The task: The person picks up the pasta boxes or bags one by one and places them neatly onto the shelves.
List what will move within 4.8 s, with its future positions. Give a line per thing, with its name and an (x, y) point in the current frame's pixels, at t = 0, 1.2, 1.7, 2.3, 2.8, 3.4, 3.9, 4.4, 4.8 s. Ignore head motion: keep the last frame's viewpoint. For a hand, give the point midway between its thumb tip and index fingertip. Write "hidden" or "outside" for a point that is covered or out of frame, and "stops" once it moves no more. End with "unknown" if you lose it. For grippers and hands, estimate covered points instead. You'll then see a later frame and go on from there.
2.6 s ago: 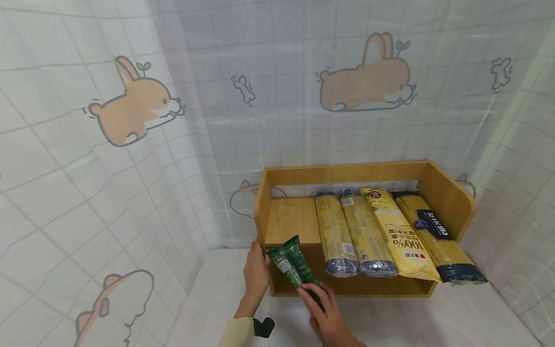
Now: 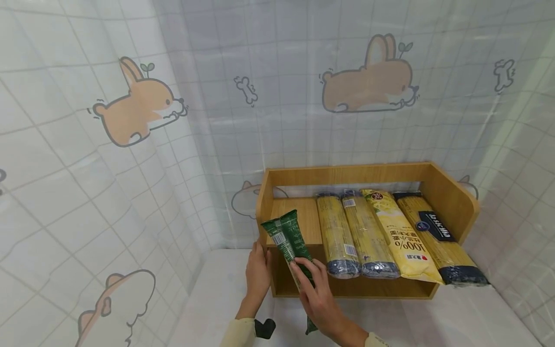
green spaghetti bag: (302, 267) (304, 258) (304, 255) (305, 250) (305, 248) (306, 245) (311, 241) (312, 238) (311, 236)
right hand: (288, 277) (291, 269) (290, 264) (290, 255) (290, 249) (290, 239) (294, 231) (296, 225) (296, 221)

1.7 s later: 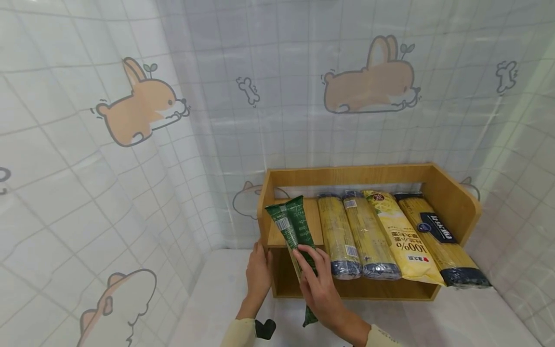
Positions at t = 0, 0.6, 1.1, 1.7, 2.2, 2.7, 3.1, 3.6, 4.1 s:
green spaghetti bag: (305, 255) (306, 251) (306, 248) (307, 245) (312, 242) (313, 238) (312, 237) (311, 239) (309, 241)
right hand: (291, 264) (291, 256) (291, 249) (291, 240) (295, 231) (297, 225) (297, 221) (297, 222) (294, 225)

